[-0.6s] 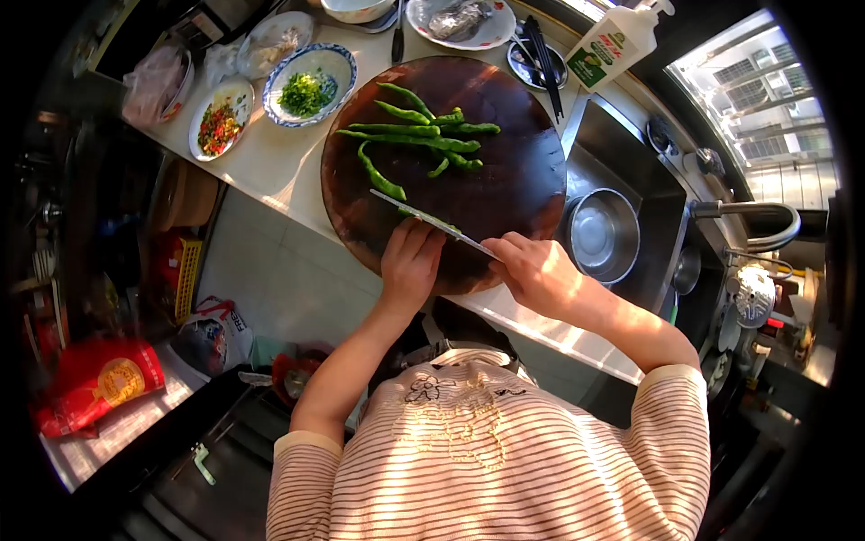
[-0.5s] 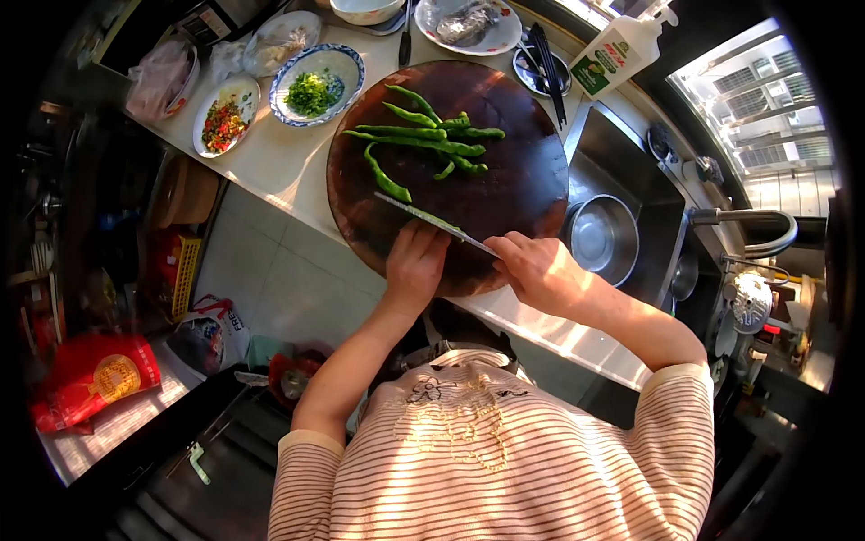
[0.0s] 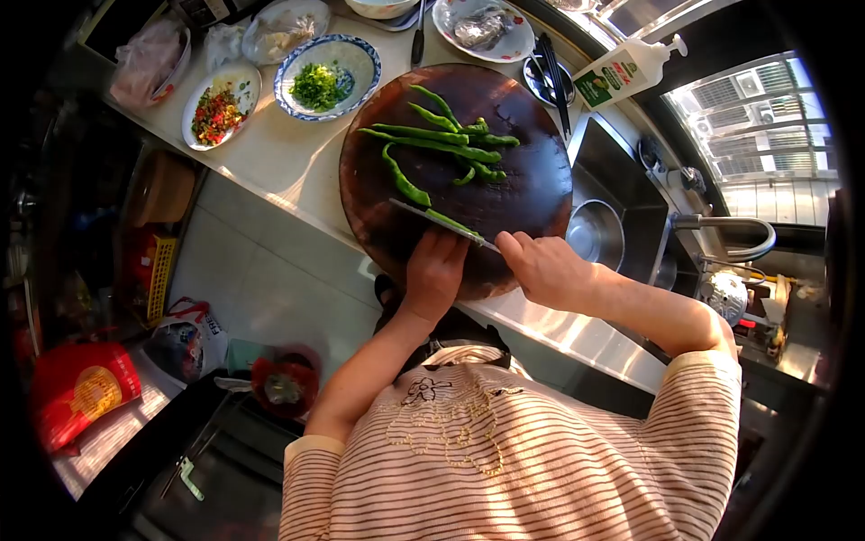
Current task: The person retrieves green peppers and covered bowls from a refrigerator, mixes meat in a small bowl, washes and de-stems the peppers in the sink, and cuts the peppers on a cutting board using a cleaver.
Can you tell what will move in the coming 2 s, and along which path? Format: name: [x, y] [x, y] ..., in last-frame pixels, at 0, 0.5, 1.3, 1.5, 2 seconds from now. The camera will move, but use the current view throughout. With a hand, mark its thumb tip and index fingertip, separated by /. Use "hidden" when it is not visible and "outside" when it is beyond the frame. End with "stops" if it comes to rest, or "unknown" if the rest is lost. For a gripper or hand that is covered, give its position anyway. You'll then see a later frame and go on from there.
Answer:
steel cleaver with wooden handle: [457, 229] [448, 235] [556, 202] stops
green pepper: [451, 225] [457, 219] [459, 233] [464, 233] [472, 234]
left hand: [459, 252]/[466, 233] [461, 255]/[468, 237] [461, 252]/[467, 243] [467, 250]/[469, 240] [468, 226]/[469, 215]
right hand: [522, 269]/[509, 250] [494, 270]/[491, 252] [560, 211]/[560, 208] stops

